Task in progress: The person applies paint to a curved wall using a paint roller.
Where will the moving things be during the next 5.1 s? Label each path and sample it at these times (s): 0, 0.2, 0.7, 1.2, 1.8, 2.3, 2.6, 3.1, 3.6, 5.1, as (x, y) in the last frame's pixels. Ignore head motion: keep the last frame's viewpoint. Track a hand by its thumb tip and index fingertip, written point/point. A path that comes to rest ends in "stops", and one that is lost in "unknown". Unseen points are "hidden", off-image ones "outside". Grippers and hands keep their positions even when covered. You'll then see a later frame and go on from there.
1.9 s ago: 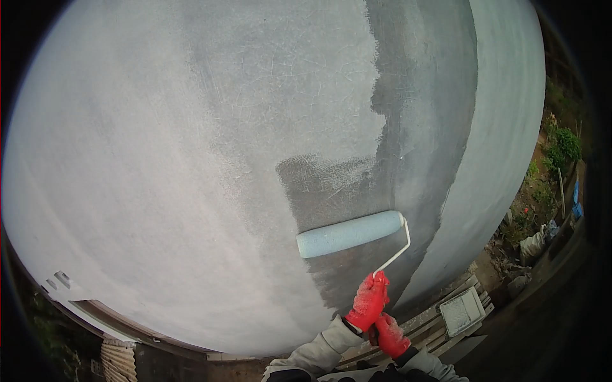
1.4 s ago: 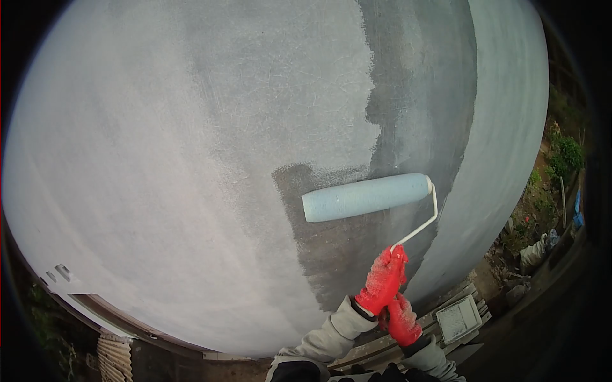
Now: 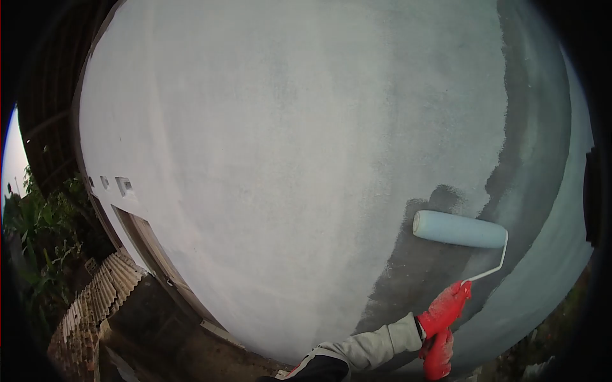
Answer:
light blue paint roller: (461, 230) (480, 170) (473, 171) (452, 228) (467, 241) (461, 248) (503, 178) (506, 217) (515, 202) (518, 198)
left hand: (468, 282)/(466, 297) (491, 241)/(490, 259) (489, 238)/(492, 258) (460, 284)/(460, 298) (472, 290)/(472, 303) (462, 305)/(466, 298) (470, 298)/(473, 281) (457, 315)/(462, 299) (464, 315)/(469, 300) (468, 324)/(474, 305)
right hand: (431, 333)/(432, 328) (467, 296)/(455, 301) (458, 300)/(454, 301) (433, 330)/(425, 338) (444, 333)/(438, 335) (443, 333)/(440, 334) (482, 297)/(473, 301) (475, 320)/(468, 322) (482, 312)/(476, 315) (489, 316)/(481, 322)

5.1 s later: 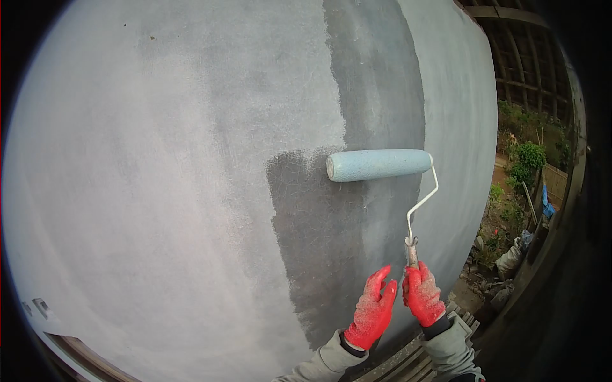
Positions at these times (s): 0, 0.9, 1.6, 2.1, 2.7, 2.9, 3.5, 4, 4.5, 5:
light blue paint roller: (380, 164) (336, 155) (316, 97) (318, 142) (318, 154) (317, 148) outside (300, 43) (320, 100) (333, 10)
left hand: (393, 286)/(387, 269) (381, 277)/(375, 257) (371, 261)/(359, 238) (372, 263)/(360, 239) (365, 268)/(353, 243) (369, 273)/(358, 246) (331, 278)/(317, 246) (342, 295)/(335, 263) (365, 284)/(358, 252) (371, 269)/(365, 236)
right hand: (410, 268)/(405, 276) (385, 257)/(385, 258) (376, 216)/(375, 224) (374, 249)/(378, 250) (367, 258)/(370, 259) (367, 255)/(369, 256) (355, 74)/(356, 88) (375, 151)/(374, 163) (384, 209)/(386, 217) (398, 125)/(393, 135)

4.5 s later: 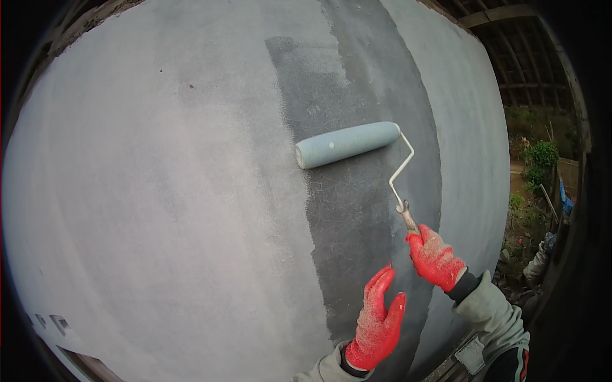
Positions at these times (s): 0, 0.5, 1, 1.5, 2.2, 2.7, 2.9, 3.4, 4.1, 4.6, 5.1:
light blue paint roller: (347, 143) (352, 64) (357, 101) (354, 99) (385, 183) (383, 172) (385, 166) (350, 40) (323, 13) (310, 10) (306, 7)
left hand: (398, 298)/(391, 271) (403, 285)/(396, 257) (410, 274)/(402, 248) (411, 270)/(403, 246) (418, 271)/(410, 252) (426, 263)/(414, 248) (428, 257)/(417, 243) (414, 220)/(395, 200) (415, 224)/(401, 197) (401, 234)/(385, 205) (413, 240)/(399, 211)
right hand: (410, 233)/(412, 240) (415, 160)/(412, 169) (423, 187)/(423, 196) (416, 188)/(417, 197) (435, 264)/(435, 271) (431, 254)/(432, 258) (431, 259)/(431, 260) (401, 114)/(391, 98) (376, 59)/(373, 68) (371, 48)/(369, 61) (362, 44)/(357, 53)

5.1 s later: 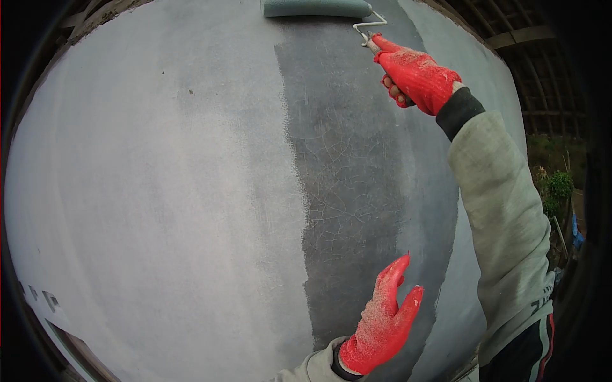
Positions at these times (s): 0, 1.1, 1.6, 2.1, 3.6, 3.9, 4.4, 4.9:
light blue paint roller: (318, 8) (373, 249) (365, 116) outside (292, 3) outside outside outside
left hand: (413, 294)/(404, 258) (416, 315)/(418, 307) (417, 312)/(392, 284) (395, 318)/(370, 283) (358, 338)/(340, 300) (341, 317)/(321, 278) (349, 317)/(332, 277) (353, 326)/(338, 285)
right hand: (381, 55)/(376, 66) (414, 355)/(422, 326) (431, 244)/(432, 203) (360, 26)/(356, 13) (367, 68)/(365, 46) (326, 3)/outside outside outside

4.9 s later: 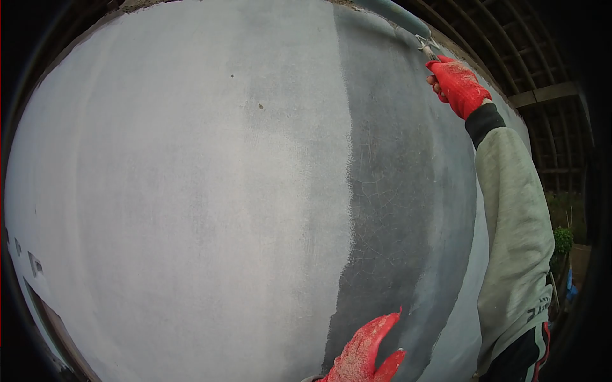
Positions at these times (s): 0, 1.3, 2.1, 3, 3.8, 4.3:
light blue paint roller: (393, 13) (419, 23) (417, 41) (418, 38) (432, 44) (430, 37)
left hand: (394, 354)/(389, 318) (418, 346)/(413, 311) (423, 343)/(419, 311) (427, 344)/(421, 315) (424, 346)/(419, 317) (416, 346)/(409, 318)
right hand: (432, 64)/(428, 61) (447, 62)/(444, 57) (454, 77)/(450, 70) (457, 79)/(454, 71) (459, 82)/(457, 72) (454, 72)/(452, 64)

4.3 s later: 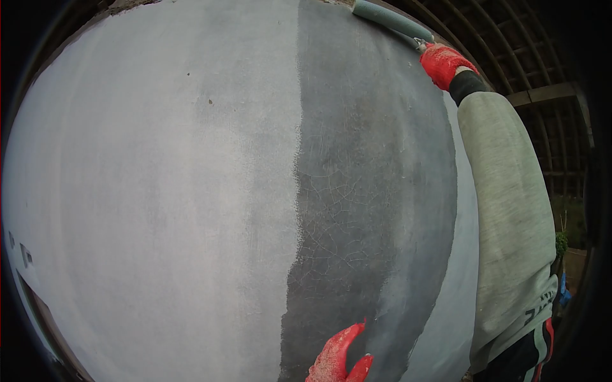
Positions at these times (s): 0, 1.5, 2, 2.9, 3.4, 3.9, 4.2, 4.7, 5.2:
light blue paint roller: (394, 21) (391, 47) (397, 52) (397, 57) (376, 84) (370, 129) (365, 156) (370, 268) (344, 348)
left hand: (363, 359)/(353, 328) (365, 360)/(356, 329) (365, 361)/(357, 331) (373, 368)/(368, 338) (371, 373)/(365, 342) unknown
right hand: (422, 56)/(422, 49) (446, 110)/(448, 92) (451, 114)/(452, 97) (449, 129)/(451, 112) (448, 176)/(449, 150) unknown

